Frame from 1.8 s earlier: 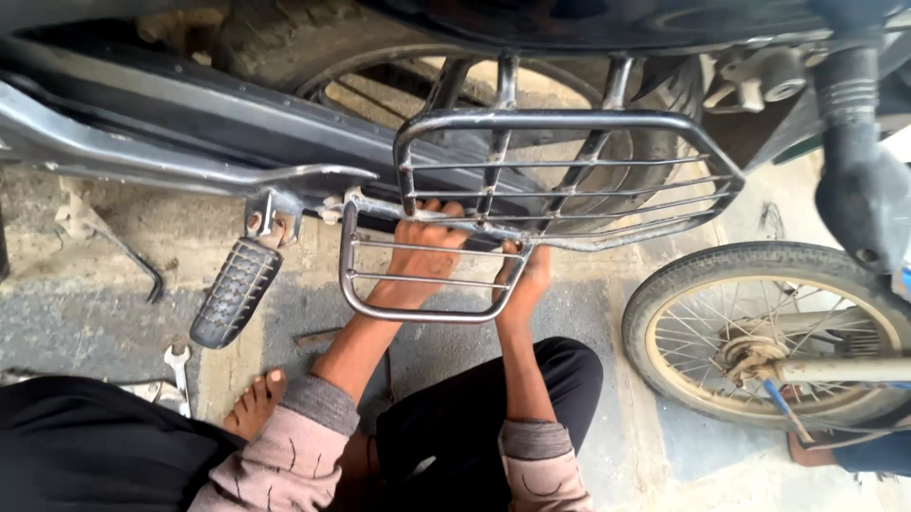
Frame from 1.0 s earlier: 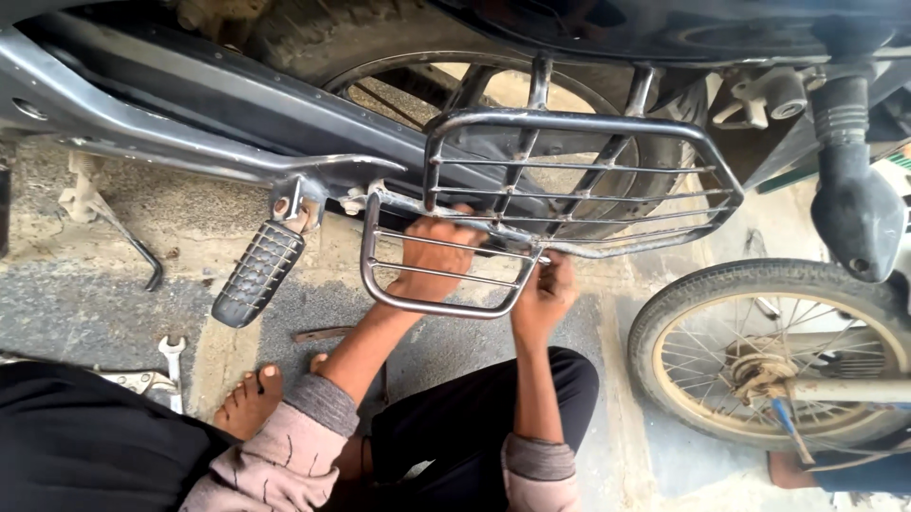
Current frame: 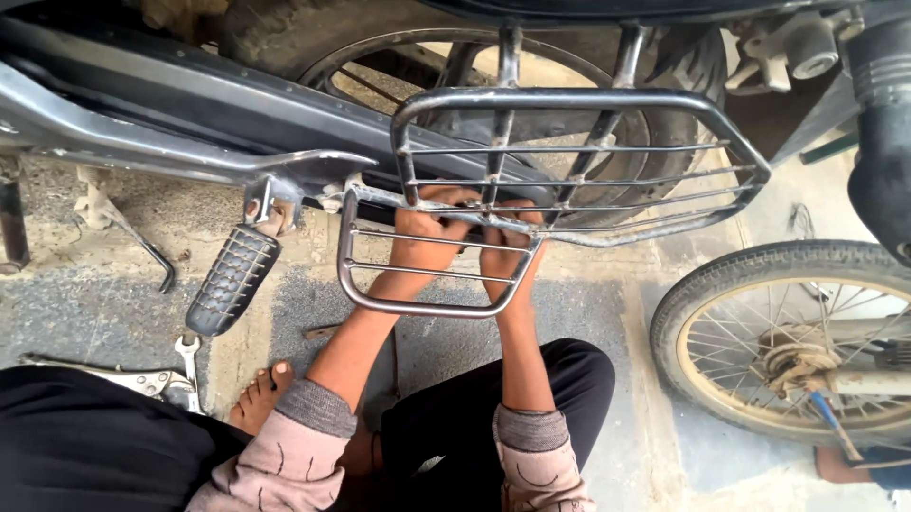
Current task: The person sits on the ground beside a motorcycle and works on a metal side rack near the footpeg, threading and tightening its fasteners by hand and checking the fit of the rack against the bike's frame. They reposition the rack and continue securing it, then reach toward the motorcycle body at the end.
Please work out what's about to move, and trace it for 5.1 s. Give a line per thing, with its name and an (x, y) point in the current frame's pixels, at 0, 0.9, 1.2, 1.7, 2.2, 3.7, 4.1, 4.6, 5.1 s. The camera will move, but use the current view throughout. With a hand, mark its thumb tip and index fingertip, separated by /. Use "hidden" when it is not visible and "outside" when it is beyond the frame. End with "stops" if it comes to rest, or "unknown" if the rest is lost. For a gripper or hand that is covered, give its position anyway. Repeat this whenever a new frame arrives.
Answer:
left hand: (471, 215)/(473, 195) (423, 201)/(429, 199) (437, 195)/(435, 190) (416, 213)/(408, 197) (430, 197)/(413, 202) (446, 227)/(446, 200) (453, 231)/(432, 189) (428, 247)/(393, 213) (422, 237)/(412, 224)
right hand: (493, 223)/(491, 212) (486, 218)/(489, 211) (483, 219)/(486, 214) (482, 228)/(484, 217) (480, 226)/(483, 228) (454, 202)/(457, 192) (451, 183)/(461, 167) (458, 211)/(431, 191) (480, 227)/(474, 212)

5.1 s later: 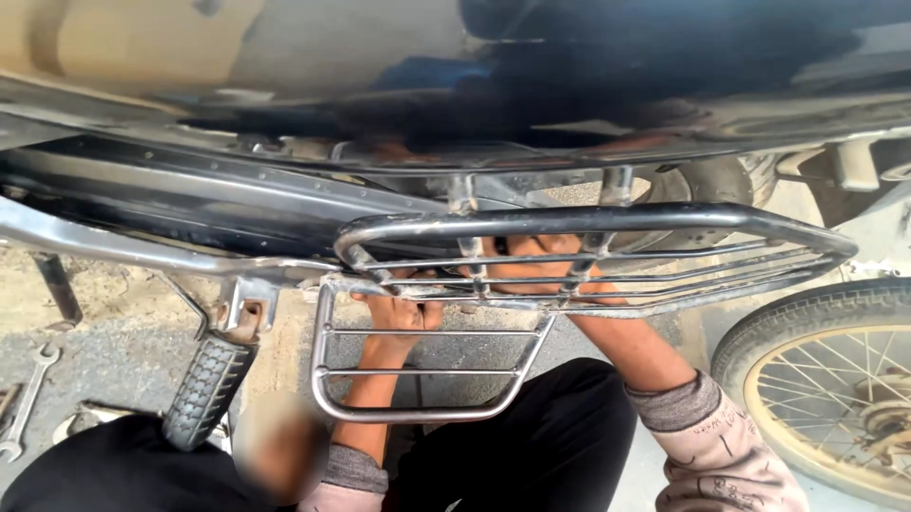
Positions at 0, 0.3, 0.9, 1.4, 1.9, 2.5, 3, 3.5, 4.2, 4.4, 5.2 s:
left hand: (438, 284)/(429, 272) (441, 291)/(430, 283) (407, 289)/(403, 278) (270, 273)/(285, 265) (339, 309)/(299, 256) (340, 317)/(305, 275) (340, 324)/(316, 289) (338, 329)/(312, 293) (333, 332)/(307, 294) (332, 333)/(307, 291) (340, 331)/(314, 292)
right hand: (499, 270)/(492, 256) (511, 277)/(513, 264) (565, 258)/(564, 254) (543, 253)/(550, 227) (539, 290)/(547, 235) (546, 291)/(563, 240) (544, 289)/(568, 244) (527, 296)/(563, 253) (523, 279)/(566, 234) (527, 275)/(578, 238) (529, 259)/(583, 237)

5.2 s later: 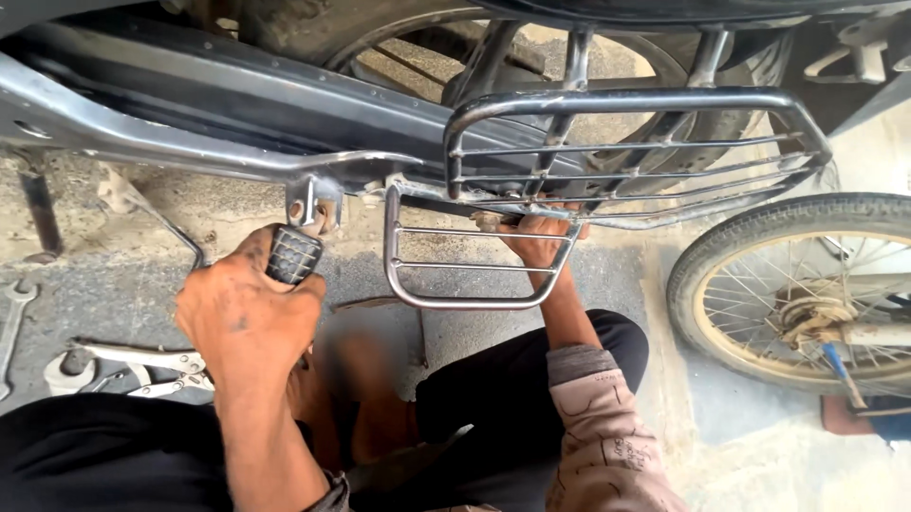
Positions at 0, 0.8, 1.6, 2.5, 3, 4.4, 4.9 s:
left hand: (311, 279)/(277, 238) (417, 169)/(354, 45) (396, 157)/(344, 62) (400, 169)/(350, 70) (396, 161)/(344, 78) (398, 164)/(338, 55) (395, 172)/(334, 40)
right hand: (486, 211)/(538, 187) (471, 209)/(522, 188) (483, 210)/(526, 183) (494, 201)/(523, 195) (491, 204)/(524, 186) (505, 214)/(521, 193) (501, 188)/(510, 183)

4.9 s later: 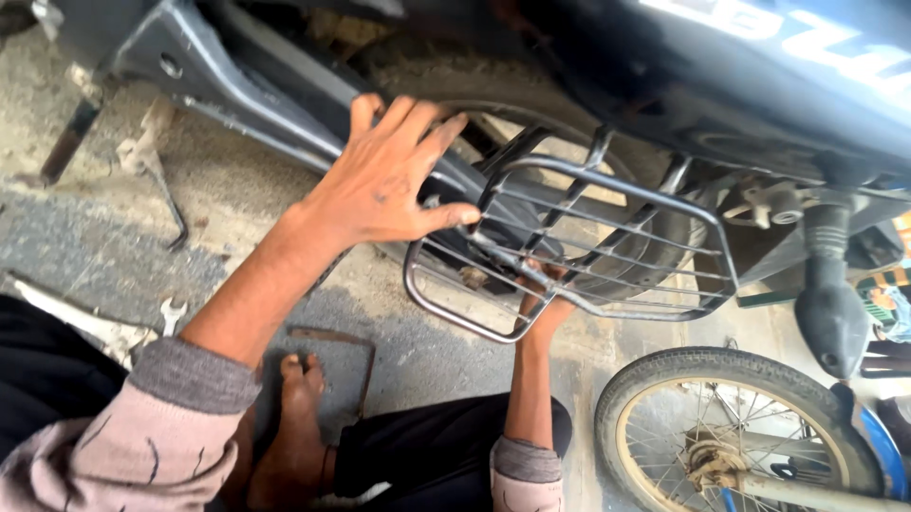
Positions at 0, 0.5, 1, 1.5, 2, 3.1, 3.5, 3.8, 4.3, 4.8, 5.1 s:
left hand: (472, 225)/(455, 115) (472, 228)/(449, 126) (443, 242)/(417, 158) (446, 253)/(427, 138) (406, 296)/(359, 176) (337, 259)/(306, 227) (352, 252)/(320, 228) (362, 248)/(330, 225) (360, 251)/(333, 222) (363, 255)/(335, 231) (361, 252)/(330, 231)
right hand: (532, 261)/(540, 258) (519, 258)/(526, 248) (506, 252)/(532, 224) unknown

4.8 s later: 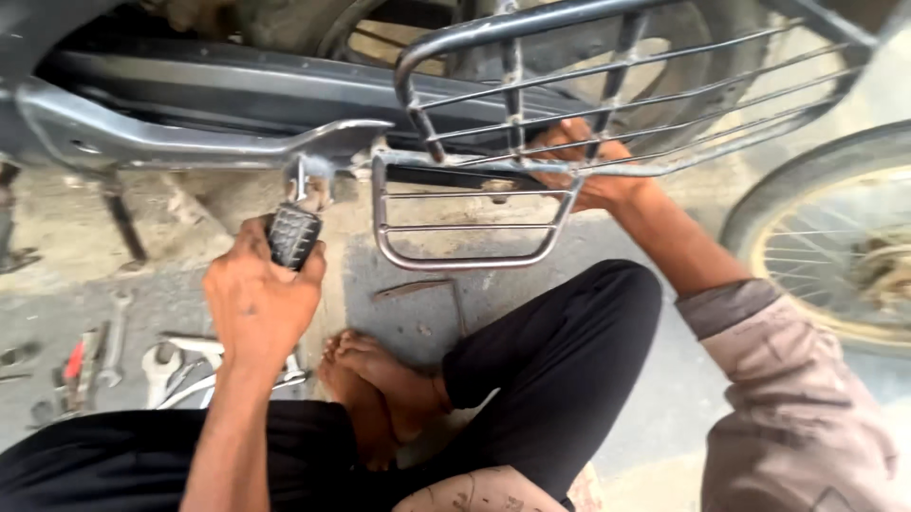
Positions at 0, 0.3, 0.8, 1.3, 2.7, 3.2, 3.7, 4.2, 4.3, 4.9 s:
left hand: (322, 244)/(284, 229) (321, 241)/(282, 229) (323, 242)/(288, 228) (316, 244)/(289, 224) (314, 246)/(287, 228) (314, 250)/(276, 241) (307, 249)/(268, 242) (304, 251)/(269, 245) (304, 252)/(270, 243) (309, 255)/(272, 228)
right hand: (551, 183)/(541, 150) (543, 195)/(524, 163) (558, 203)/(537, 156) (543, 179)/(540, 153) (539, 201)/(553, 164) (536, 179)/(535, 174) (535, 186)/(533, 177) (515, 195)/(526, 184) (515, 197)/(527, 188) (528, 195)/(525, 193)

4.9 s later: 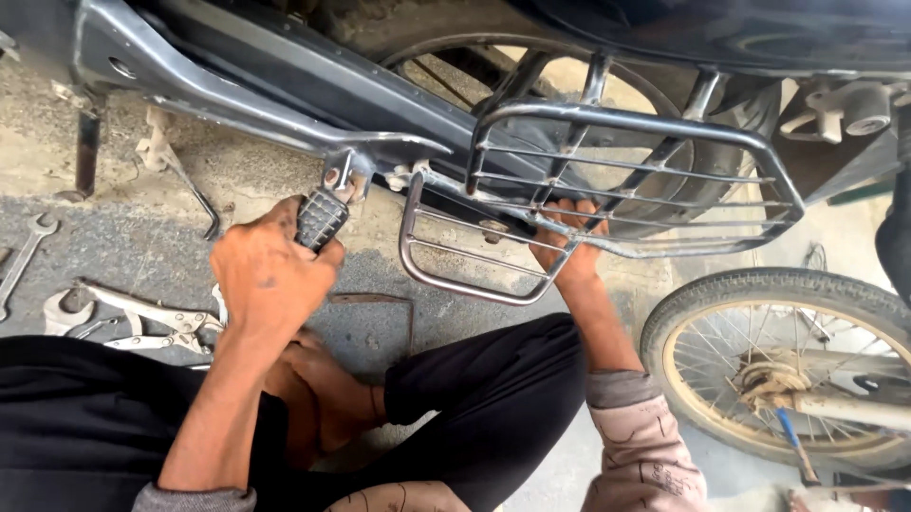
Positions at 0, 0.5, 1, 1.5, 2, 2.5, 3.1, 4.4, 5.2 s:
left hand: (335, 243)/(302, 209) (330, 246)/(304, 225) (351, 221)/(308, 172) (422, 126)/(426, 94) (420, 139)/(414, 99) (412, 125)/(416, 94) (402, 113)/(413, 103) (163, 128)/(157, 87) (166, 446)/(147, 442)
right hand: (547, 218)/(546, 217) (543, 220)/(547, 214) (526, 220)/(542, 212) (544, 228)/(544, 217) (517, 257)/(507, 241) (567, 251)/(567, 258) (569, 213)/(588, 196) (496, 263)/(485, 269) (514, 326)/(523, 305)

